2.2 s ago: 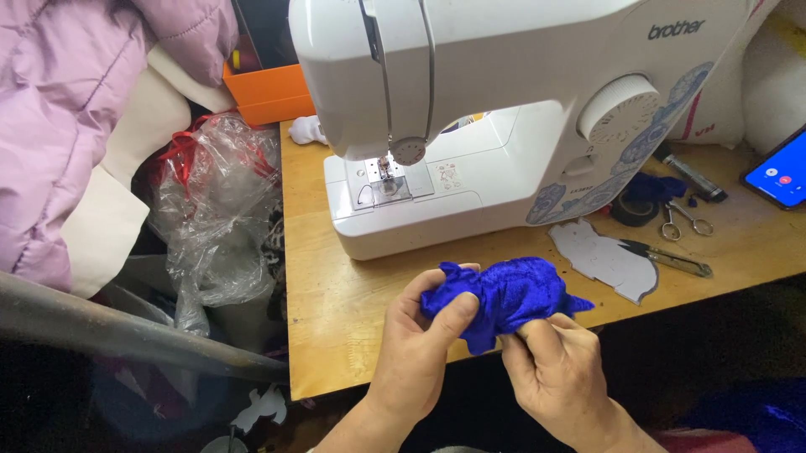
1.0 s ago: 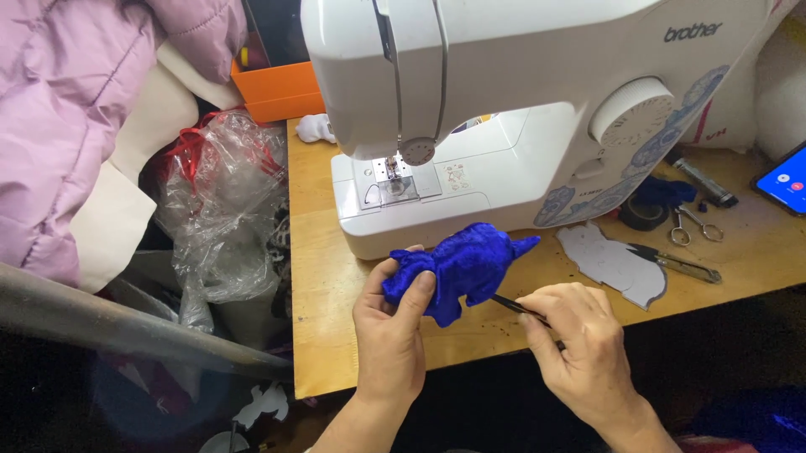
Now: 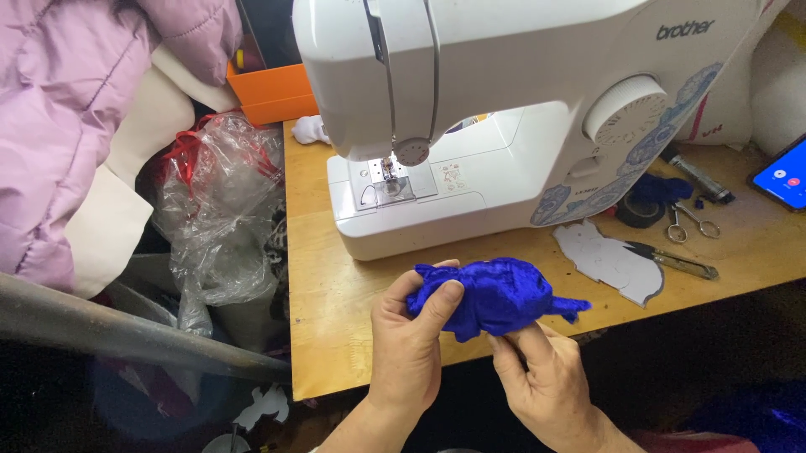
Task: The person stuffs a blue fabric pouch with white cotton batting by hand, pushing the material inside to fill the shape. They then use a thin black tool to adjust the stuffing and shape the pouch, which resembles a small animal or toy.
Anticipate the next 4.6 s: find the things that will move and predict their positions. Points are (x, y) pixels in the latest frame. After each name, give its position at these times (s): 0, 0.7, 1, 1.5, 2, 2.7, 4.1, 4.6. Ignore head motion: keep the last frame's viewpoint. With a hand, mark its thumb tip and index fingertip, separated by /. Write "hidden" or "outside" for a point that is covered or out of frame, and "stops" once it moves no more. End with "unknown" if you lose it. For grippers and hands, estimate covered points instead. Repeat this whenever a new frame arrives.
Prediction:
blue velvet animal-shaped pouch: (491, 296) (457, 276) (438, 259) (467, 273) (498, 298) (523, 291) (530, 304) (530, 304)
thin black tweezers: (519, 329) (530, 328) (628, 305) (576, 321) (561, 338) (594, 325) (600, 314) (595, 349)
left hand: (457, 286)/(453, 274) (419, 263)/(421, 253) (395, 253)/(406, 239) (420, 264)/(443, 260) (466, 298)/(462, 288) (466, 287)/(468, 280) (501, 319)/(494, 311) (500, 317)/(493, 288)
right hand: (494, 337)/(487, 312) (516, 328)/(516, 318) (601, 317)/(598, 306) (527, 317)/(546, 309) (518, 337)/(526, 324) (557, 321)/(565, 309) (569, 316)/(572, 303) (546, 331)/(560, 333)

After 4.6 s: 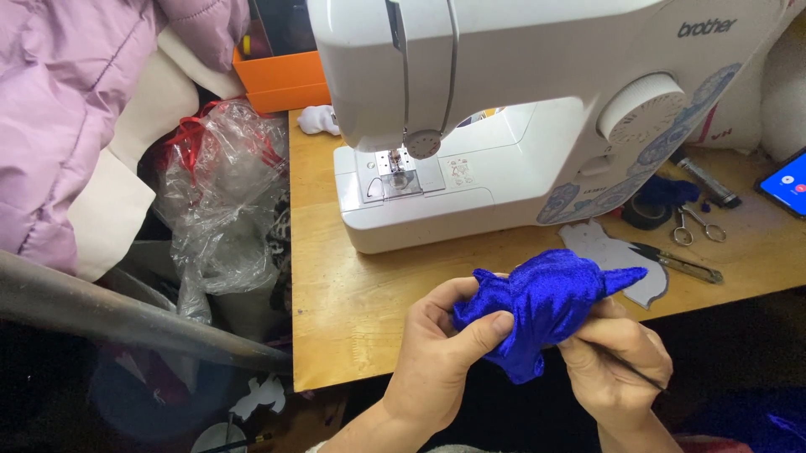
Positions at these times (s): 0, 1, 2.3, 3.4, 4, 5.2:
blue velvet animal-shaped pouch: (542, 306) (543, 306) (542, 320) (555, 318) (544, 304) (539, 297)
thin black tweezers: (604, 352) (609, 349) (597, 390) (623, 362) (602, 360) (617, 341)
left hand: (511, 318)/(503, 289) (521, 323)/(504, 313) (481, 294)/(473, 286) (513, 324)/(508, 307) (494, 301)/(500, 294) (484, 297)/(482, 275)
right hand: (554, 333)/(569, 336) (561, 332)/(569, 332) (547, 360)/(523, 334) (583, 355)/(594, 342) (551, 336)/(566, 337) (572, 332)/(584, 321)

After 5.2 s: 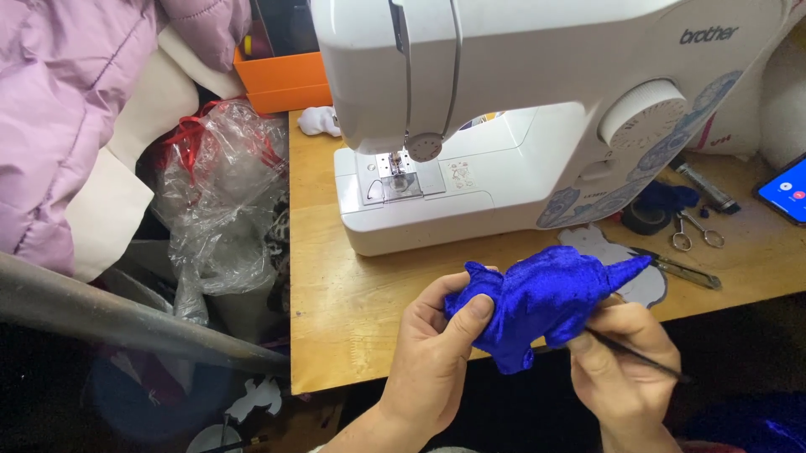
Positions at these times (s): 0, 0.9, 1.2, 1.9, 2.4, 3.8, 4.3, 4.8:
blue velvet animal-shaped pouch: (539, 301) (546, 314) (535, 300) (537, 329) (538, 303) (539, 305) (542, 302) (533, 303)
thin black tweezers: (617, 346) (591, 388) (606, 371) (577, 406) (592, 355) (614, 338) (611, 346) (583, 361)
left hand: (484, 300)/(482, 278) (512, 321)/(508, 299) (478, 294)/(470, 278) (494, 300)/(486, 291) (498, 305)/(499, 285) (500, 311)/(489, 295) (495, 304)/(492, 294) (481, 295)/(475, 283)
right hand: (572, 337)/(584, 325) (536, 342)/(552, 349) (562, 348)/(578, 338) (527, 362)/(524, 362) (548, 335)/(562, 331) (573, 333)/(579, 321) (562, 331)/(572, 329) (534, 337)/(551, 340)

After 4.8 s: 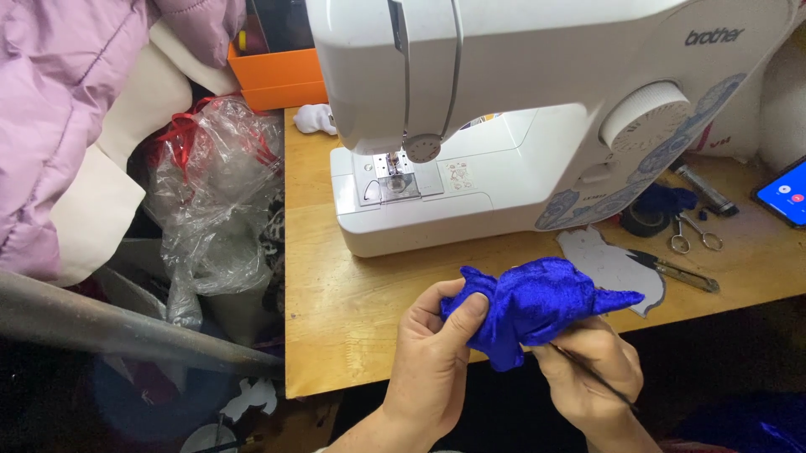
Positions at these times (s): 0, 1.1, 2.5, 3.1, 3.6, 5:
blue velvet animal-shaped pouch: (531, 307) (549, 327) (544, 320) (546, 317) (540, 309) (530, 322)
thin black tweezers: (582, 366) (598, 398) (625, 346) (600, 380) (615, 331) (574, 392)
left hand: (479, 299)/(473, 287) (488, 304)/(482, 292) (501, 325)/(483, 302) (511, 322)/(497, 309) (501, 321)/(487, 300) (486, 303)/(476, 300)
right hand: (532, 342)/(550, 345) (547, 358)/(544, 347) (586, 340)/(592, 329) (547, 346)/(562, 353) (577, 329)/(582, 316) (524, 356)/(540, 363)

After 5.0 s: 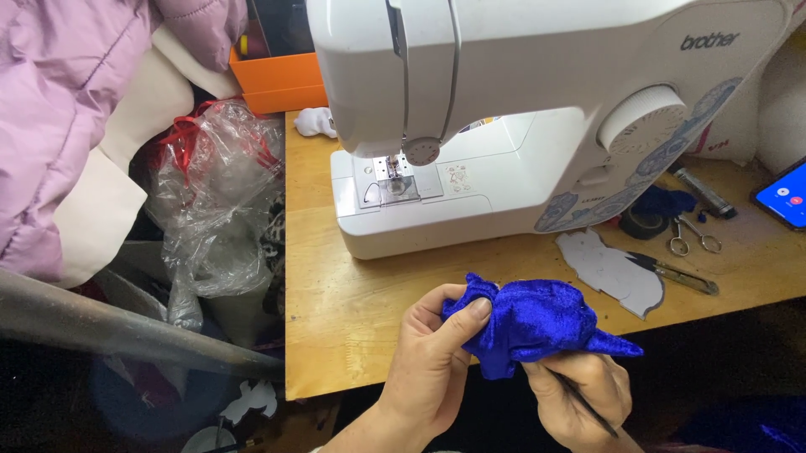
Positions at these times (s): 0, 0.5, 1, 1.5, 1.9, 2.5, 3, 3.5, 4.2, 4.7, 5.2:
blue velvet animal-shaped pouch: (529, 322) (535, 315) (541, 310) (533, 309) (530, 303) (532, 312) (529, 303) (530, 303) (517, 306) (509, 289) (470, 288)
thin black tweezers: (573, 393) (593, 376) (619, 344) (585, 377) (609, 335) (582, 374) (606, 329) (606, 330) (566, 371) (587, 334) (518, 321)
left hand: (485, 303)/(476, 300) (494, 317)/(488, 287) (504, 323)/(492, 297) (497, 315)/(499, 296) (486, 306)/(478, 294) (498, 313)/(491, 304) (491, 309)/(484, 293) (486, 308)/(486, 301) (485, 310)/(486, 292) (464, 297)/(455, 271) (429, 288)/(419, 276)
right hand: (524, 357)/(539, 364) (540, 346)/(551, 347) (579, 333)/(585, 322) (533, 341)/(542, 346) (568, 326)/(570, 318) (533, 341)/(546, 347) (564, 324)/(568, 318) (568, 323)/(571, 323) (518, 338)/(525, 338) (562, 329)/(564, 316) (515, 305)/(496, 290)

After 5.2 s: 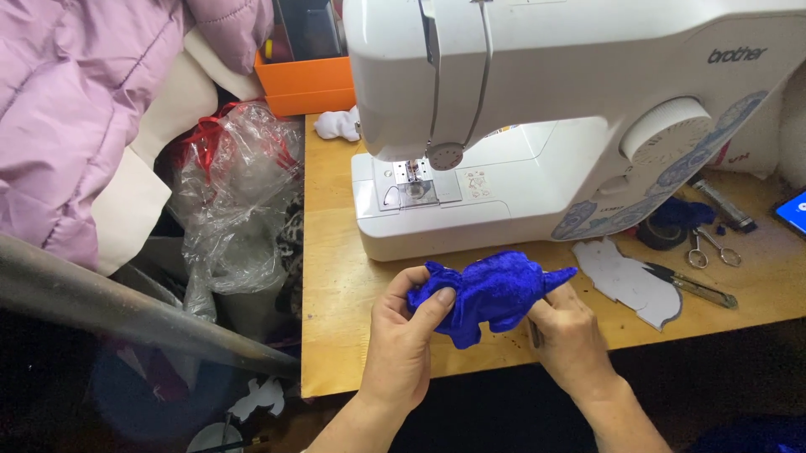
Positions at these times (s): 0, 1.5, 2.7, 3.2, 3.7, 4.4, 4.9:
blue velvet animal-shaped pouch: (489, 292) (487, 315) (499, 311) (501, 329) (516, 320) (510, 322) (496, 366)
thin black tweezers: (533, 327) (510, 286) stops
left hand: (448, 291)/(438, 279) (476, 322)/(464, 301) (464, 335)/(437, 268) (464, 353)/(431, 259) (470, 336)/(456, 285) (470, 348)/(454, 275) (507, 328)/(504, 327)
right hand: (530, 311)/(512, 296) (491, 334)/(489, 314) (530, 325)/(548, 308) (536, 322)/(545, 324) (553, 320)/(574, 340) (545, 321)/(565, 332) (511, 345)/(562, 337)

